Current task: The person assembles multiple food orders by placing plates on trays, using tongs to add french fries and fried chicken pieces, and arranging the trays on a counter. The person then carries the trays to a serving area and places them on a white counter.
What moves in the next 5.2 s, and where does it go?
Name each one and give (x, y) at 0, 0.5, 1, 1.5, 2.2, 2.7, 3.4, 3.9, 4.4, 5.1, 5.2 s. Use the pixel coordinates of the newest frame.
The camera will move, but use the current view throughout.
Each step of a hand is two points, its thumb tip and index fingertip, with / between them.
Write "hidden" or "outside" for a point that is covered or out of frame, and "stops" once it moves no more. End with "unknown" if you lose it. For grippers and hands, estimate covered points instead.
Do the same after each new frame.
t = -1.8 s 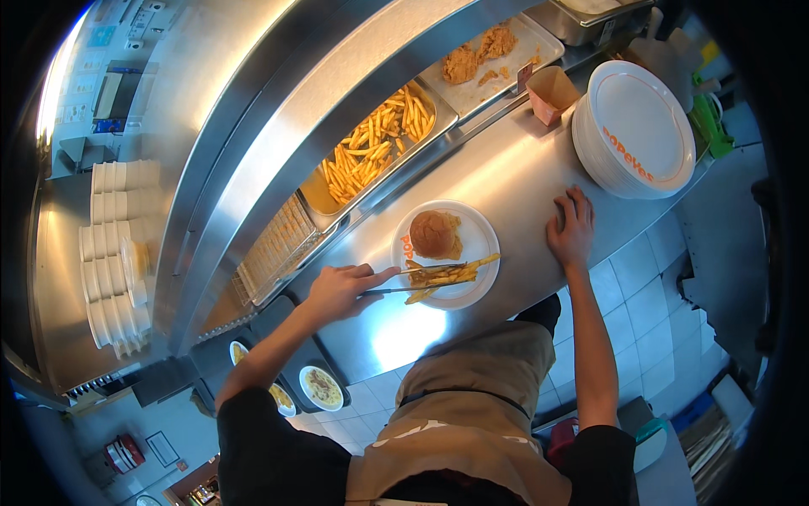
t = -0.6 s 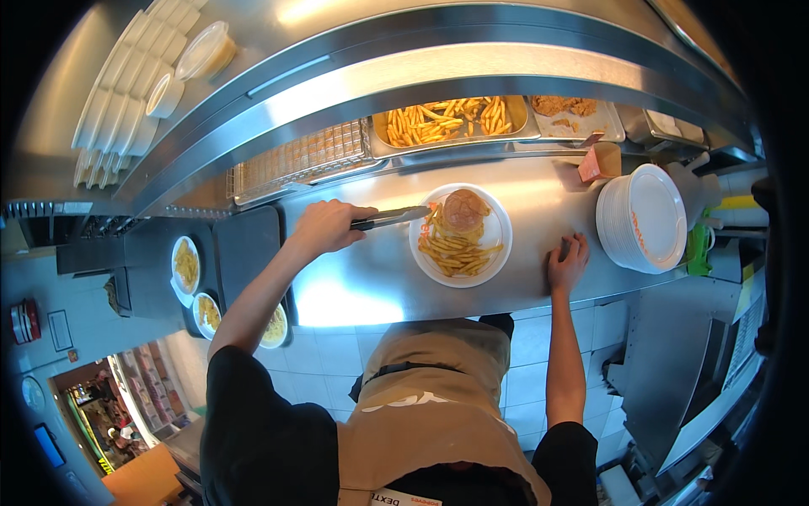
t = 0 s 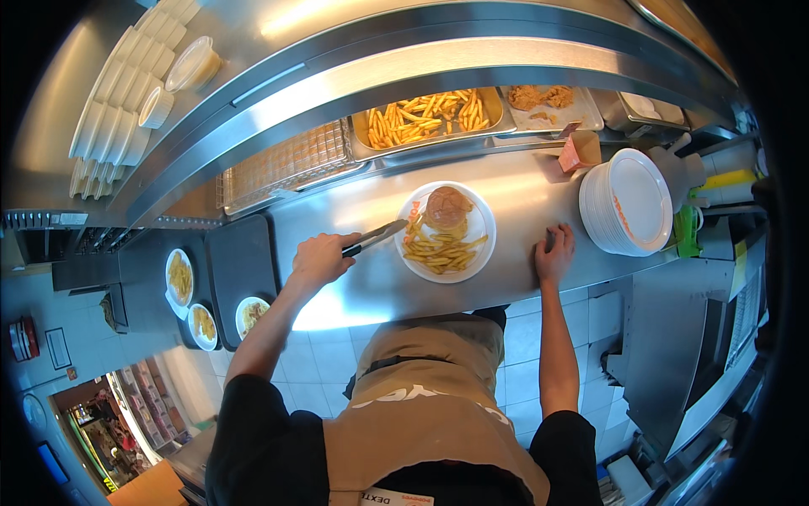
metal tongs with black handle: (370, 238) (361, 224) (364, 232) (377, 238) (367, 255) (382, 234) (382, 235) (340, 241) (344, 338) (281, 405) (268, 411)
white plate with burger and fries: (445, 231) (445, 231) (445, 231) (445, 231) (445, 231) (445, 231) (445, 231) (449, 235) (441, 245) (245, 263) (236, 260)
left hand: (351, 258)/(359, 236) (341, 248)/(347, 222) (336, 255)/(349, 223) (352, 260)/(364, 237) (337, 278)/(352, 253) (346, 242)/(369, 225) (344, 236)/(369, 223) (316, 283)/(319, 239) (363, 373)/(332, 351) (307, 422)/(289, 415) (292, 427)/(275, 421)
right hand: (547, 240)/(552, 229) (545, 241)/(550, 231) (545, 242)/(549, 232) (546, 243)/(550, 232) (545, 244)/(549, 234) (545, 244)/(549, 235) (545, 245)/(549, 235) (487, 252)/(490, 238) (490, 239)/(488, 219) (279, 241)/(277, 229) (268, 241)/(266, 231)

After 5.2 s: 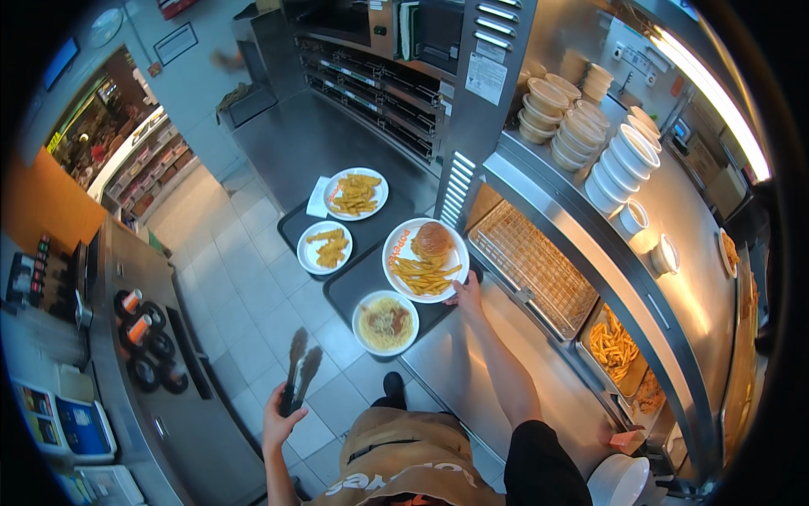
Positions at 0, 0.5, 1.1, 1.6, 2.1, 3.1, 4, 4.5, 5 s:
metal tongs with black handle: (300, 373) (310, 319) (607, 502) hidden hidden hidden hidden hidden hidden
white plate with burger and fries: (426, 259) (414, 262) (414, 247) stops
white paper order slip: hidden hidden hidden hidden hidden (430, 59) (430, 59) (433, 59) (303, 122)
left hand: (309, 411)/(290, 385) (320, 367)/(304, 336) (540, 498)/(568, 473) outside/(584, 499) (575, 503)/(585, 486) (277, 448)/(278, 445) (232, 339)/(234, 334) (242, 333)/(248, 333) (247, 204)/(251, 185)
right hand: (454, 280)/(458, 271) (441, 287)/(455, 276) outside outside outside (309, 252)/(296, 214) (423, 98)/(427, 87) (436, 86)/(441, 67) (288, 174)/(294, 170)

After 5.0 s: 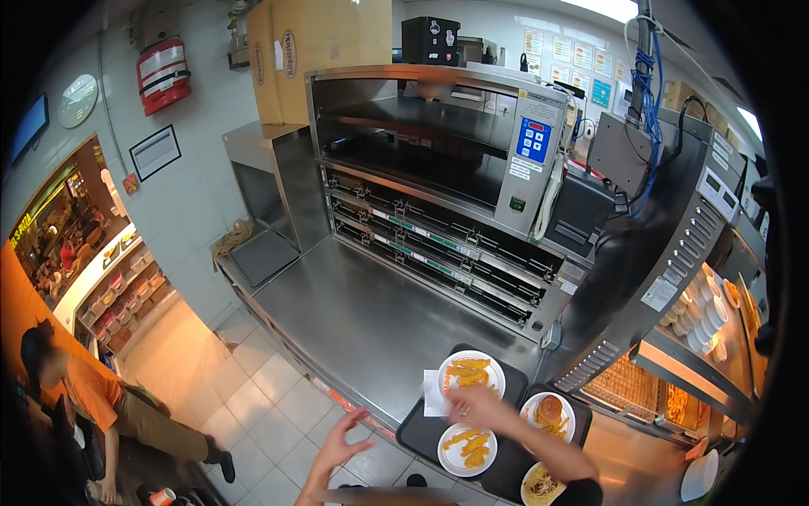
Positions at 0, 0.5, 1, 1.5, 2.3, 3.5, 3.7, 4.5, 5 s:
white paper order slip: (462, 340) (308, 444) (274, 443) (264, 446) outside outside hidden hidden hidden
left hand: (374, 441)/(367, 415) (318, 449)/(321, 443) (293, 446)/(294, 442) (291, 451)/(291, 447) outside outside outside outside outside
right hand: (452, 411)/(456, 404) (427, 476)/(388, 441) (174, 314)/(242, 203) (328, 275)/(325, 225) (384, 483)/(381, 485) outside outside outside outside

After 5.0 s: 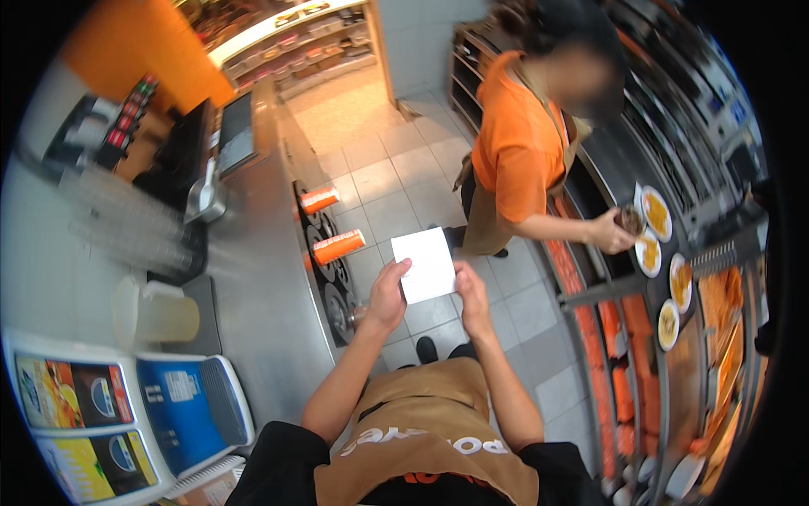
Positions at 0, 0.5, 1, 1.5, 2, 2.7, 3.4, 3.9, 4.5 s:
white paper order slip: (423, 264) (531, 306) (649, 354) (603, 254) (460, 294) (238, 266) (231, 261) (226, 257) (226, 257)
white bowl of spaghetti: (667, 325) (667, 325) (667, 325) (667, 325) (667, 325) (667, 325) (667, 325) (667, 325) (672, 341)
left hand: (402, 262)/(417, 256) (524, 316)/(526, 311) (606, 350)/(609, 343) (530, 337)/(533, 333) (454, 307)/(441, 288) (255, 267)/(236, 269) (543, 284)/(543, 279) (610, 242)/(606, 244) (600, 259)/(601, 258)
right hand: (457, 274)/(442, 275) (550, 323)/(544, 329) (647, 373)/(644, 377) (606, 279)/(608, 290) (471, 301)/(479, 302) (518, 357)/(519, 358) (600, 343)/(602, 342) (636, 323)/(633, 321) (639, 357)/(640, 350)

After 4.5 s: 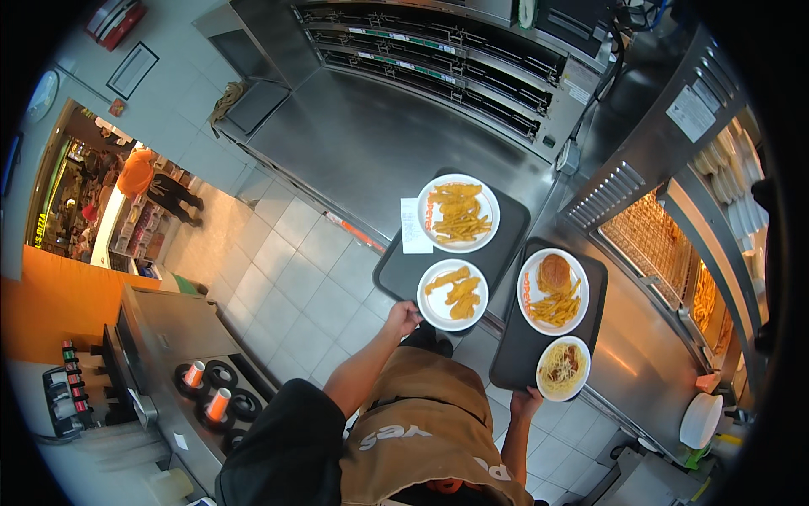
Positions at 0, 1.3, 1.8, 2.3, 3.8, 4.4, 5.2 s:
white plate with burger and fries: (552, 291) (362, 280) (187, 300) (152, 244) (213, 126) (248, 108) (257, 102)
dark tray for burger and spaghetti: (546, 323) (384, 329) (199, 338) (155, 267) (218, 130) (255, 114) (263, 110)
dark tray for chicken and fries: (451, 253) (184, 338) (143, 343) (137, 285) (161, 144) (206, 130) (245, 131)
white bowl of spaghetti: (562, 368) (425, 407) (191, 401) (140, 298) (219, 135) (260, 112) (266, 114)
white plate with chicken and fries: (459, 213) (168, 304) (131, 317) (130, 267) (158, 138) (202, 124) (241, 123)
small white plate of chicken tenders: (453, 295) (208, 380) (157, 376) (143, 311) (163, 149) (209, 137) (247, 142)
printed paper receipt: (415, 226) (169, 335) (137, 342) (134, 287) (164, 152) (204, 140) (244, 141)
left hand: (414, 306)/(419, 300) (229, 404)/(235, 386) (178, 399)/(184, 382) (156, 336)/(162, 325) (173, 170)/(177, 164) (214, 159)/(219, 154) (250, 159)/(257, 155)
right hand: (529, 387)/(535, 371) (424, 439)/(432, 406) (229, 443)/(238, 414) (160, 339)/(169, 317) (223, 156)/(228, 150) (261, 129)/(265, 125) (268, 130)/(273, 128)

